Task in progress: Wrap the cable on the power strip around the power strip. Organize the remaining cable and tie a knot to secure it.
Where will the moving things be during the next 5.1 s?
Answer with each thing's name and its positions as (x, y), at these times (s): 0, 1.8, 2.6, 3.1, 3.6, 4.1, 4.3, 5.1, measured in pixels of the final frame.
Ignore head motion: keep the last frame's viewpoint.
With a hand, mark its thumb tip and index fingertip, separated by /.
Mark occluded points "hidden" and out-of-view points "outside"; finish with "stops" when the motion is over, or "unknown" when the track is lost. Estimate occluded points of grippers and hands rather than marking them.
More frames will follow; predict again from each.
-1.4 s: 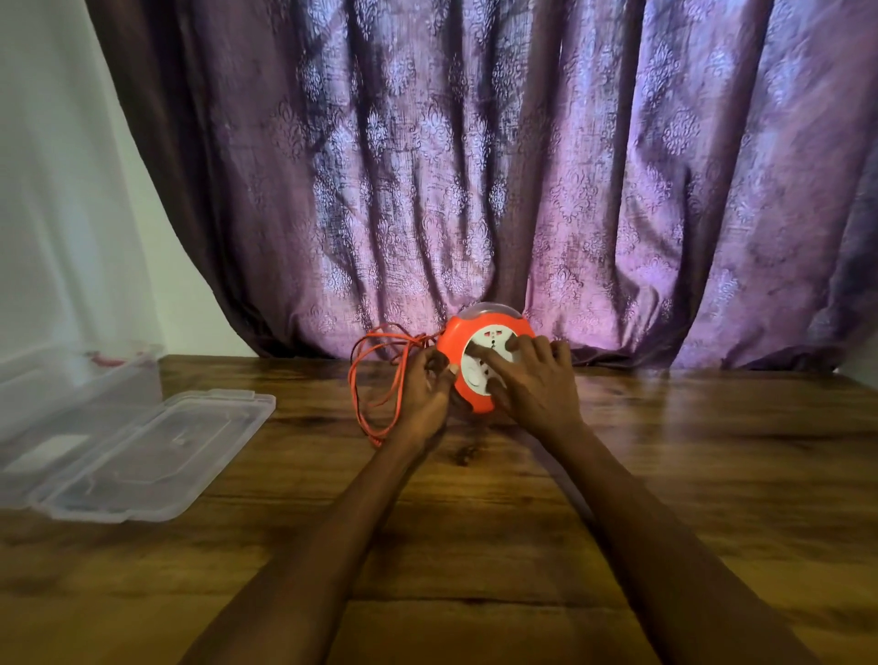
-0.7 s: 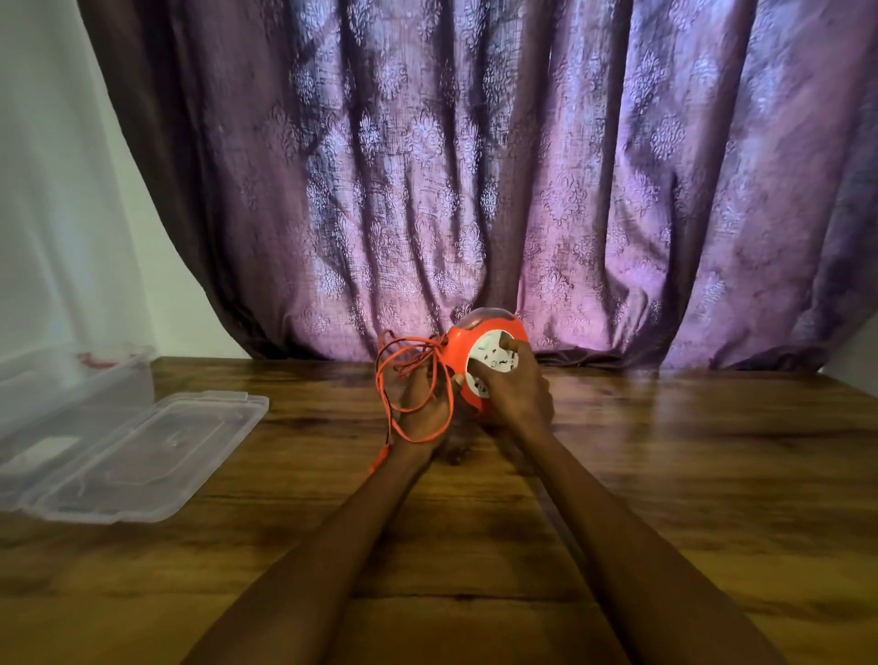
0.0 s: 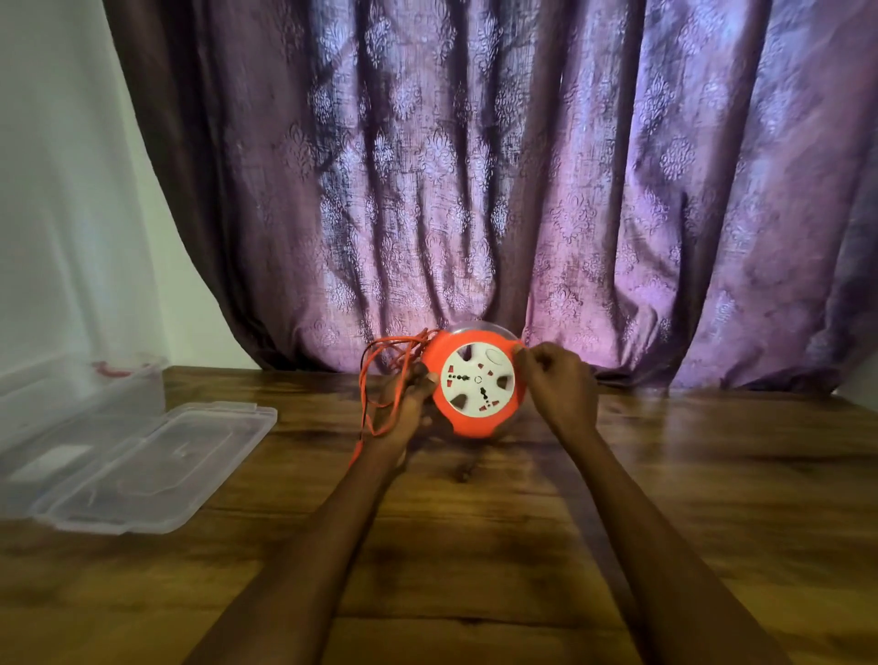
round orange and white power strip: (476, 380) (412, 490) (374, 479) (364, 494) (364, 494) (364, 494) (364, 494) (328, 489)
orange cable with plug: (386, 384) (516, 451) (498, 491) (497, 491) (497, 497) (473, 467) (470, 457) (473, 450)
left hand: (432, 385)/(433, 377) (427, 424)/(445, 424) (430, 429)/(421, 440) (433, 455)/(421, 464) (448, 488)/(440, 484) (416, 432)/(428, 432) (413, 431)/(413, 445) (407, 399)/(405, 418)
right hand: (522, 348)/(527, 371) (541, 419)/(545, 429) (490, 449)/(469, 439) (482, 431)/(512, 448) (488, 460)/(482, 452) (456, 480)/(475, 452) (459, 472)/(470, 437) (466, 454)/(464, 433)

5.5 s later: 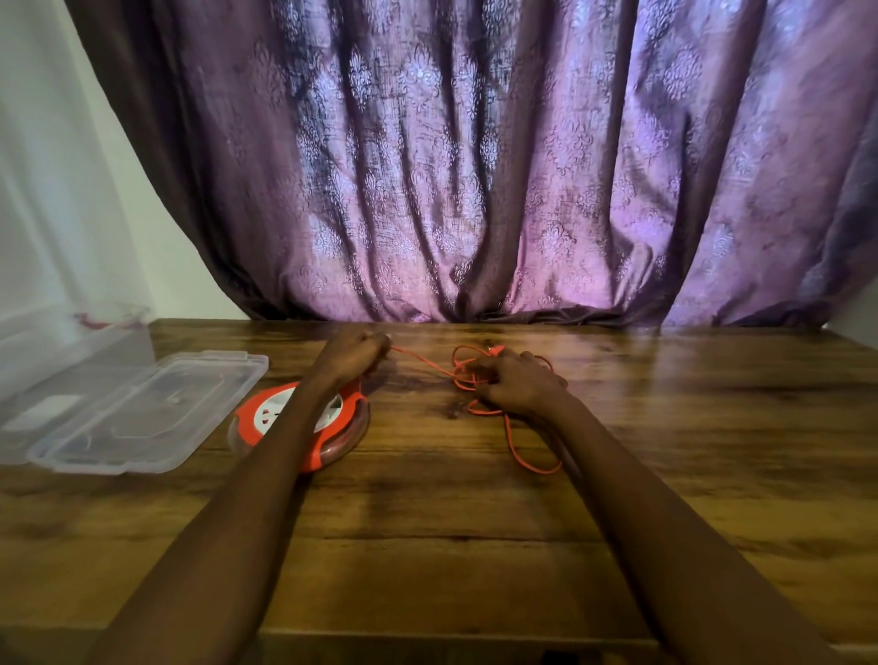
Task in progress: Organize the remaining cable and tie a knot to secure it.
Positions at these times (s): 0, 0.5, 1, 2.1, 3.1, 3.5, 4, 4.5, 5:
orange cable with plug: (472, 381) (490, 392) (511, 352) (512, 359) (510, 367) (506, 356) (513, 355) (511, 367) (508, 373)
left hand: (387, 340)/(387, 360) (455, 369)/(450, 361) (379, 291)/(386, 294) (491, 319)/(487, 314) (482, 348)/(499, 326) (467, 333)/(468, 332) (463, 343)/(465, 343) (496, 338)/(481, 339) (492, 338)/(485, 356)
right hand: (475, 391)/(465, 365) (488, 390)/(480, 350) (518, 375)/(522, 351) (506, 339)/(506, 326) (505, 356)/(504, 339) (507, 349)/(509, 327) (523, 342)/(528, 326) (508, 340)/(511, 324) (529, 318)/(513, 300)

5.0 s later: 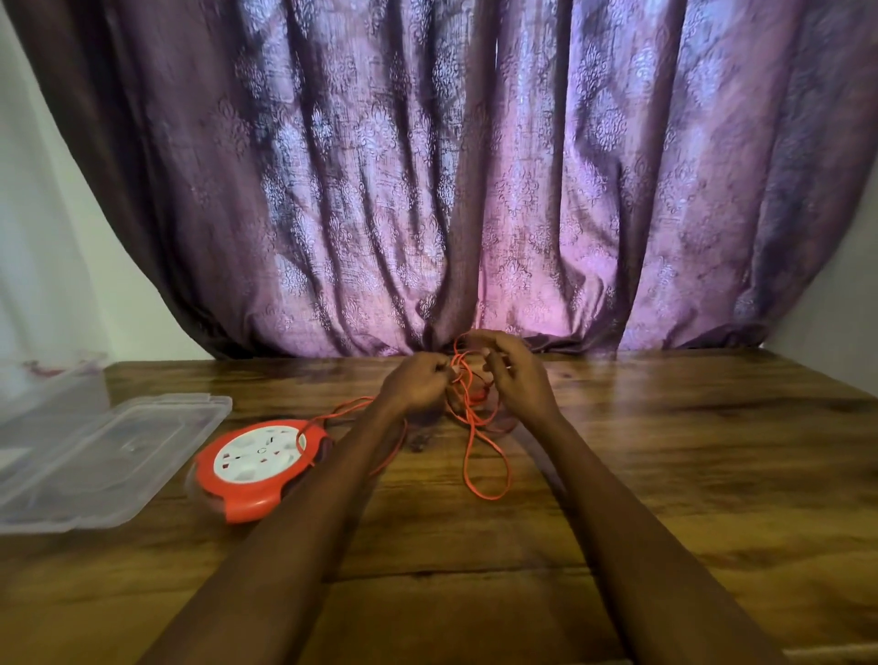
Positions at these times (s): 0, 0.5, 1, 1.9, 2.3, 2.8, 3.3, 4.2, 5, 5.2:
orange cable with plug: (471, 404) (472, 416) (472, 412) (446, 410) (445, 412) (445, 414) (448, 420) (439, 416) stops
left hand: (455, 371)/(449, 388) (454, 390)/(459, 388) (447, 385)/(449, 386) (431, 373)/(439, 373) (431, 373)/(432, 372) (439, 372)/(444, 377) (415, 359)/(424, 354) (432, 361)/(434, 363) (444, 350)/(454, 344) (445, 351)/(452, 344)
right hand: (488, 351)/(472, 334) (489, 356)/(475, 345) (496, 339)/(476, 352) (498, 396)/(484, 384) (487, 409)/(478, 406) (497, 368)/(491, 352) (496, 381)/(488, 359) (470, 365)/(480, 337) (458, 357)/(470, 343) (454, 360)/(452, 339)

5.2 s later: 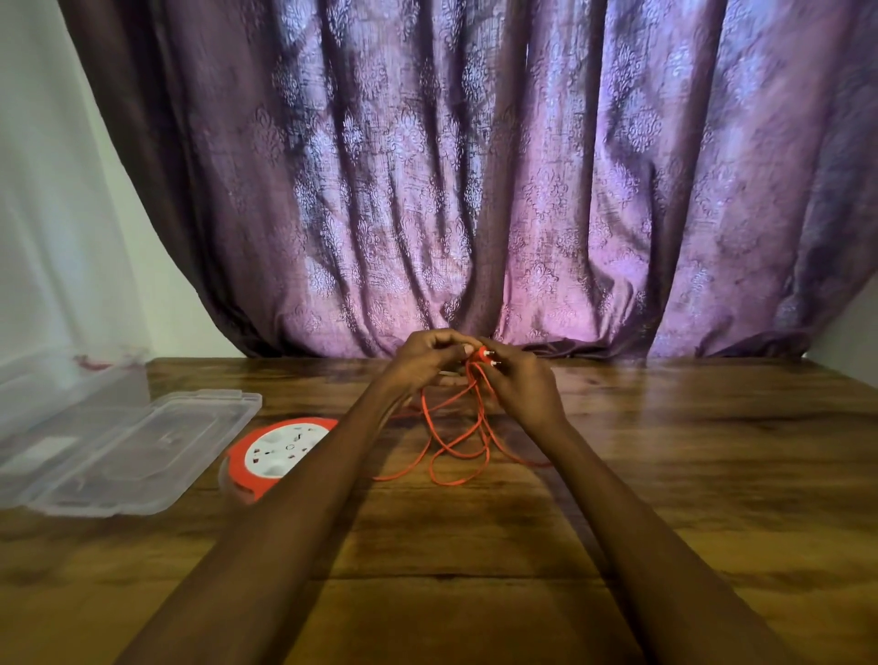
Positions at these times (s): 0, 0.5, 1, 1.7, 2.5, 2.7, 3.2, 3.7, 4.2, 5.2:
orange cable with plug: (465, 411) (466, 420) (473, 419) (480, 425) (481, 421) (475, 415) (463, 422) (462, 421) (467, 418) (477, 418)
left hand: (470, 353)/(478, 347) (465, 363)/(469, 344) (465, 364)/(469, 347) (461, 364)/(473, 349) (458, 383)/(464, 371) (449, 378)/(452, 368) (430, 375)/(438, 368) (421, 376)/(440, 361) (433, 364)/(449, 344) (435, 355)/(443, 355)
right hand: (479, 362)/(477, 342) (475, 370)/(467, 350) (492, 385)/(472, 357) (497, 368)/(482, 355) (501, 361)/(492, 359) (526, 348)/(525, 338) (534, 413)/(511, 404) (480, 379)/(469, 372) (476, 387)/(471, 351) (525, 372)/(510, 359)

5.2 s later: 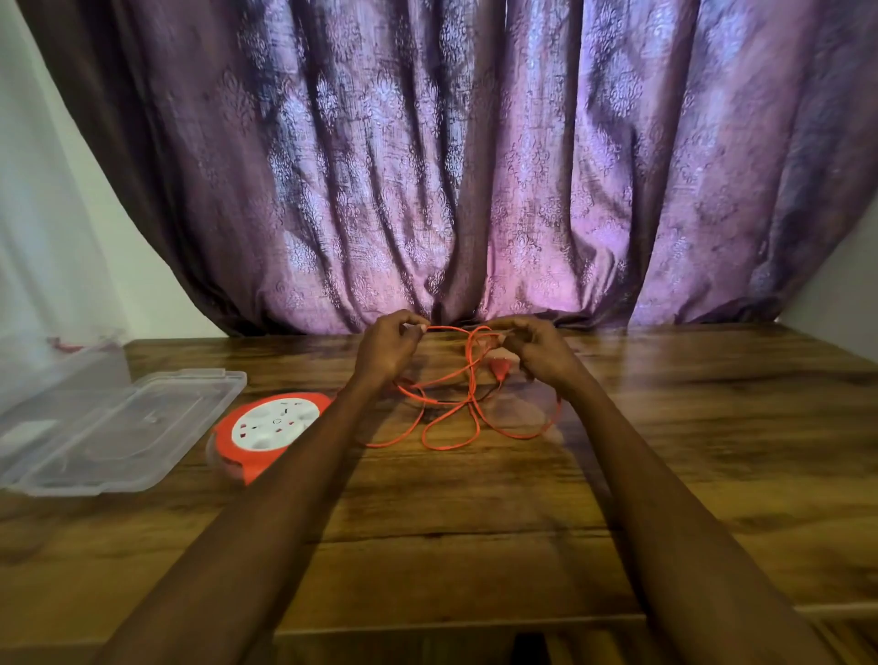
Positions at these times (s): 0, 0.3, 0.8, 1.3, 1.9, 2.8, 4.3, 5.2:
orange cable with plug: (462, 388) (461, 391) (463, 394) (446, 387) (443, 382) (431, 395) (456, 394) (452, 387)
left hand: (419, 328)/(427, 328) (393, 350)/(400, 340) (426, 396)/(434, 390) (396, 344)/(395, 342) (392, 349)/(393, 355) (375, 371)/(389, 362) (449, 335)/(440, 334) (416, 339)/(420, 354)
right hand: (509, 342)/(493, 330) (512, 375)/(500, 376) (528, 365)/(513, 355) (478, 373)/(485, 372) (505, 367)/(503, 361) (480, 364)/(469, 360) (476, 331)/(470, 325) (491, 321)/(485, 327)

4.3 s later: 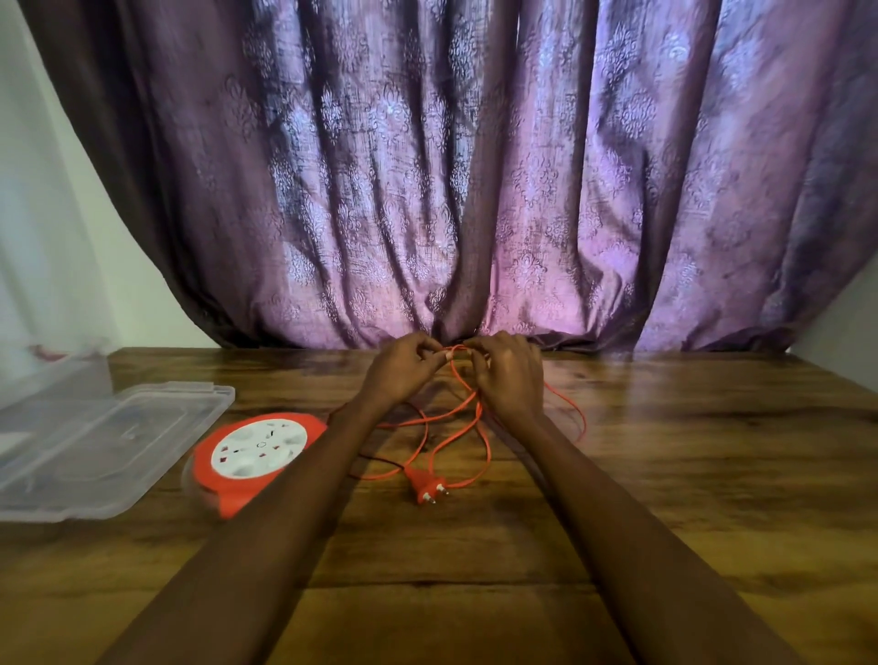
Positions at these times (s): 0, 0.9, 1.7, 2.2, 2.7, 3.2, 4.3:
left hand: (449, 355)/(439, 354) (414, 358)/(417, 375) (424, 348)/(424, 362) (436, 358)/(437, 368) (444, 363)/(445, 370) (438, 372)/(438, 373) (415, 356)/(418, 360)
right hand: (477, 353)/(471, 346) (493, 343)/(486, 349) (489, 338)/(488, 337) (466, 367)/(452, 341) (469, 344)/(467, 345) (481, 353)/(467, 340) (525, 343)/(521, 338)

